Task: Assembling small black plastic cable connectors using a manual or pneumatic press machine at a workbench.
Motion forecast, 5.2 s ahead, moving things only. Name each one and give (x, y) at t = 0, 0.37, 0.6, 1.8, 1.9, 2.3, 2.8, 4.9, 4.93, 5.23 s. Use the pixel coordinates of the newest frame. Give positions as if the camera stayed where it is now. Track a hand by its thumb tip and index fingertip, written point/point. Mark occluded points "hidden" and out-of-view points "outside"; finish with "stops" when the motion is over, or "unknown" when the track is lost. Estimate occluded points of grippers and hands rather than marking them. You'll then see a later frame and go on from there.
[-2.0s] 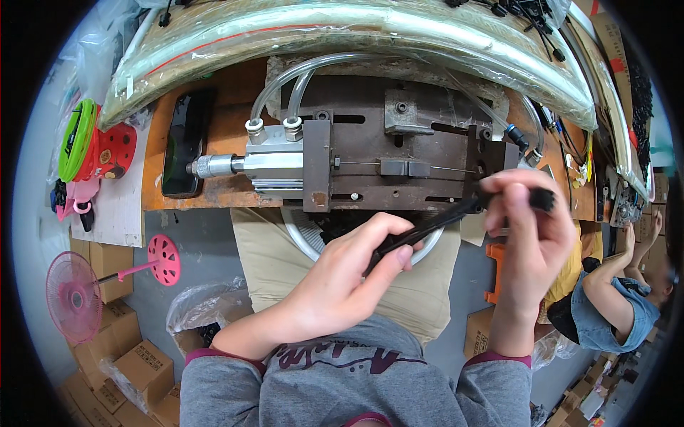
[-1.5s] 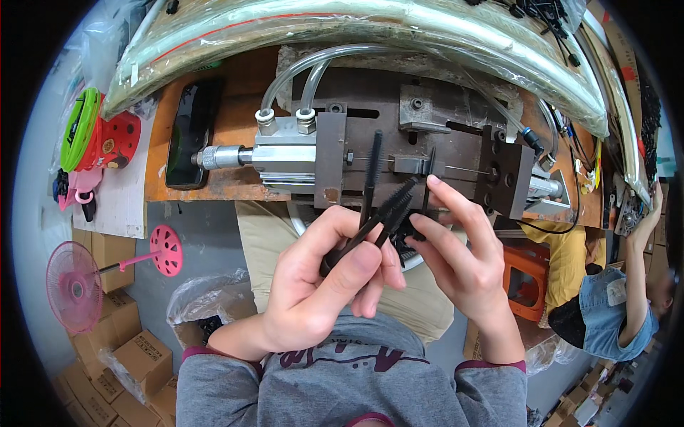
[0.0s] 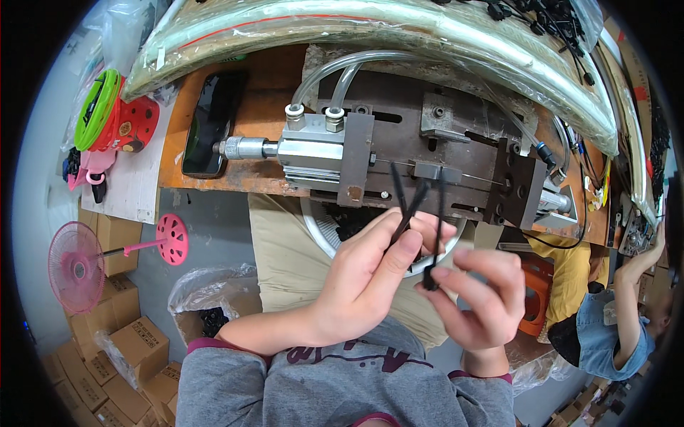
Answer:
bunch of black plastic wands: (406, 213) (381, 216) (374, 211) (369, 229) (367, 227) (401, 233) (392, 227) (429, 261) (424, 260) hidden
black plastic wand with cap: (438, 233) (439, 183) (440, 174) (440, 173) (439, 173) (435, 188) hidden hidden hidden hidden
left hand: (411, 233)/(429, 251) (385, 236)/(414, 262) (377, 230)/(414, 257) (367, 240)/(424, 231) (364, 235)/(424, 227) (393, 244)/(444, 239) (407, 300)/(430, 205) (403, 318)/(410, 296) (401, 317)/(409, 294) (405, 277)/(418, 255)
right hand: (423, 285)/(439, 266) (437, 238)/(441, 224) (445, 234)/(444, 221) (440, 232)/(443, 219) (441, 231)/(444, 219) (398, 296)/(406, 274) (438, 249)/(440, 229) (494, 230)/(452, 215) (494, 231)/(453, 215) (484, 233)/(447, 221)

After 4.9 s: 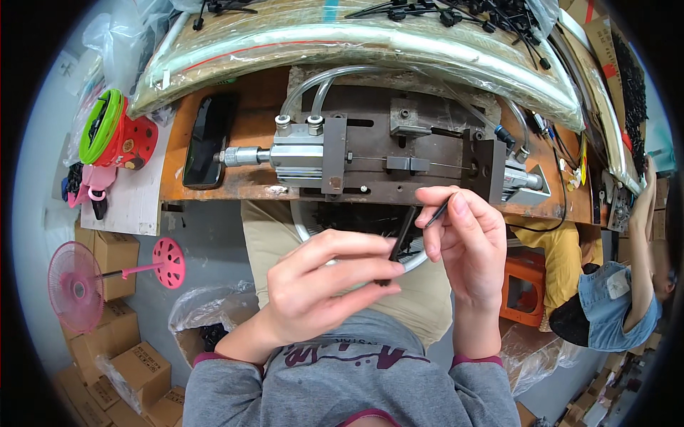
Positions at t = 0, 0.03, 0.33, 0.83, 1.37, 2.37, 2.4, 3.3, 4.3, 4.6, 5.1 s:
black plastic wand with cap: (436, 216) (436, 215) (431, 221) (419, 224) (410, 238) (424, 246) (424, 246) (417, 253) (402, 195) (408, 170) (408, 169)
left hand: (390, 294)/(391, 267) (388, 294)/(389, 266) (387, 255)/(394, 233) (403, 248)/(406, 238) (401, 257)/(405, 244) (389, 304)/(403, 279) (388, 304)/(402, 279) (387, 300)/(401, 277) (394, 249)/(401, 226) (400, 221)/(404, 204) (401, 218)/(406, 203)
right hand: (458, 201)/(418, 193) (458, 201)/(419, 193) (449, 204)/(415, 199) (415, 227)/(412, 207) (413, 241)/(419, 226) (457, 199)/(435, 205) (456, 199)/(435, 205) (449, 212)/(432, 210) (431, 223)/(430, 203) (429, 236)/(427, 225) (446, 226)/(449, 213)

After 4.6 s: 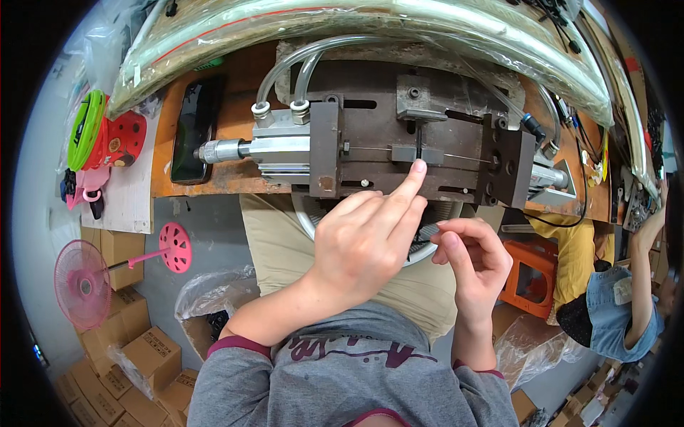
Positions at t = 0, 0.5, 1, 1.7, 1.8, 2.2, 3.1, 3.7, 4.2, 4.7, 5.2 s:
bunch of black plastic wands: hidden hidden outside outside (486, 111) (479, 217) (485, 235) (491, 234) (479, 252) (467, 242) hidden
black plastic wand with cap: hidden hidden hidden hidden hidden (419, 185) (419, 164) hidden hidden hidden hidden
black plastic wand with cap: hidden hidden hidden hidden hidden hidden hidden (421, 180) (420, 156) (415, 184) hidden
left hand: (408, 218)/(414, 200) (409, 215)/(415, 199) (411, 236)/(414, 215) (394, 246)/(386, 195) (390, 229)/(383, 170) (408, 252)/(413, 225) (419, 242)/(422, 216) (407, 251)/(418, 225) (408, 221)/(416, 197) (421, 285)/(439, 260) (410, 221)/(415, 197)
right hand: (441, 237)/(439, 224) (461, 231)/(466, 217) outside (514, 10)/outside (469, 122)/(454, 89) (452, 224)/(449, 219) (446, 239)/(468, 243) (478, 210)/(462, 225) (469, 221)/(462, 249) (452, 222)/(439, 246) (505, 278)/(496, 254)

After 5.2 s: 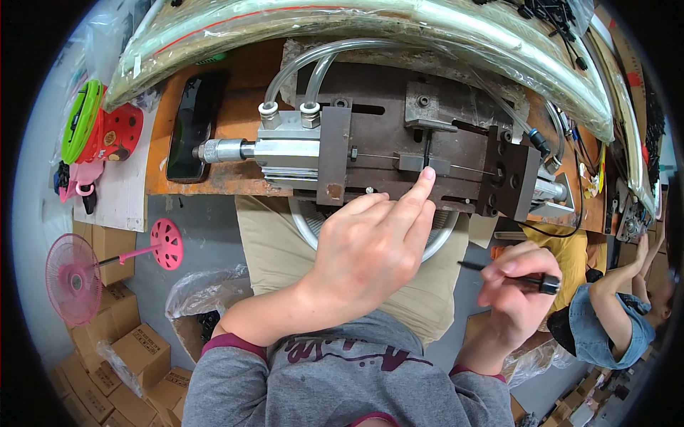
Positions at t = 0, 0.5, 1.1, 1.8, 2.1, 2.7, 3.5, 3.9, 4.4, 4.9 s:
black plastic wand with cap: (513, 276) (494, 216) (426, 163) (426, 242) (404, 273) hidden hidden hidden hidden hidden
left hand: (412, 229)/(419, 206) (410, 235)/(419, 213) (373, 283)/(382, 266) (387, 253)/(406, 246) (369, 224)/(394, 194) (357, 261)/(383, 219) (361, 278)/(379, 254) (362, 287)/(383, 267) (386, 306)/(414, 294) (380, 299)/(405, 287)
right hand: (507, 290)/(498, 266) (460, 275)/(490, 242) (425, 223)/(427, 209) (416, 280)/(426, 263) (399, 279)/(404, 267) (537, 53)/(536, 36) unknown

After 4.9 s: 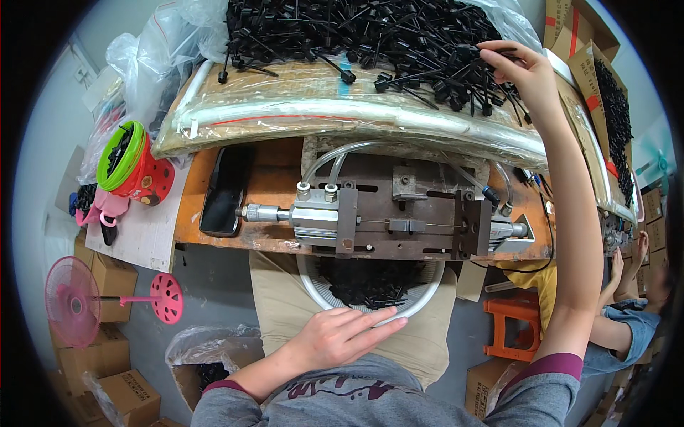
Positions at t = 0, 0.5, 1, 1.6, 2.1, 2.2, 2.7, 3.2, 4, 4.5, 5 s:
black plastic wand with cap: (486, 53) (513, 102) (414, 260) (408, 227) (409, 228) (408, 232) hidden hidden hidden hidden hidden
black plastic wand with cap: hidden hidden (464, 254) (461, 268) (457, 269) (458, 263) (409, 229) (410, 224) (407, 234) hidden hidden
bunch of black plastic wands: hidden hidden hidden hidden hidden hidden hidden (441, 78) (518, 41) (510, 202) (508, 241)
black plastic wand with cap: hidden hidden hidden hidden hidden hidden hidden hidden hidden (405, 197) (401, 237)
left hand: (379, 335)/(399, 320) (394, 305)/(397, 270) (403, 307)/(417, 285) (404, 270)/(409, 254) (405, 279)/(414, 257) (418, 297)/(431, 269) (406, 278)/(406, 261) (403, 274)/(406, 258) (408, 295)/(410, 275) (404, 248)/(403, 170) (396, 286)/(407, 262)
right hand: (484, 56)/(479, 47) (516, 97)/(503, 100) (456, 256)/(457, 258) (451, 268)/(458, 264) (445, 262)/(461, 261) (447, 256)/(462, 256) (449, 103)/(443, 78) (449, 75)/(439, 55) (503, 42)/(493, 39) (485, 221)/(481, 212) (477, 245)/(475, 236)

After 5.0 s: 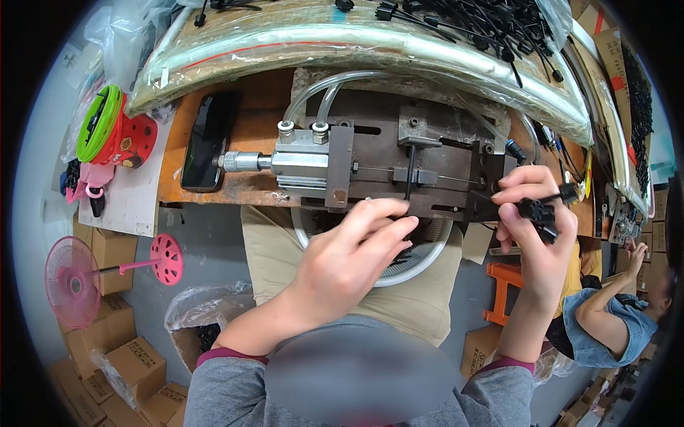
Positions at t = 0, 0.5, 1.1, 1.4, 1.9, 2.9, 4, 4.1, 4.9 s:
bunch of black plastic wands: (537, 209) (515, 247) (470, 246) (501, 248) (473, 258) (490, 248) hidden hidden hidden
black plastic wand with cap: (408, 190) (417, 178) (414, 200) hidden hidden hidden hidden hidden hidden
black plastic wand with cap: hidden hidden (445, 219) (417, 181) (415, 184) hidden hidden hidden hidden
black plastic wand with cap: hidden hidden hidden hidden hidden hidden (467, 218) (467, 218) (389, 215)
left hand: (400, 249)/(414, 221) (408, 232)/(413, 213) (424, 268)/(438, 245) (408, 238)/(412, 217) (429, 279)/(445, 235) (406, 233)/(413, 212) (408, 232)/(411, 214) (408, 232)/(411, 214) (380, 275)/(379, 252)
right hand: (500, 209)/(498, 198) (494, 231)/(503, 217) (457, 243)/(464, 221) (474, 226)/(491, 218) (467, 236)/(474, 214) (469, 238)/(487, 229) (435, 258)/(455, 241) (434, 258)/(453, 241) (415, 234)/(416, 216)

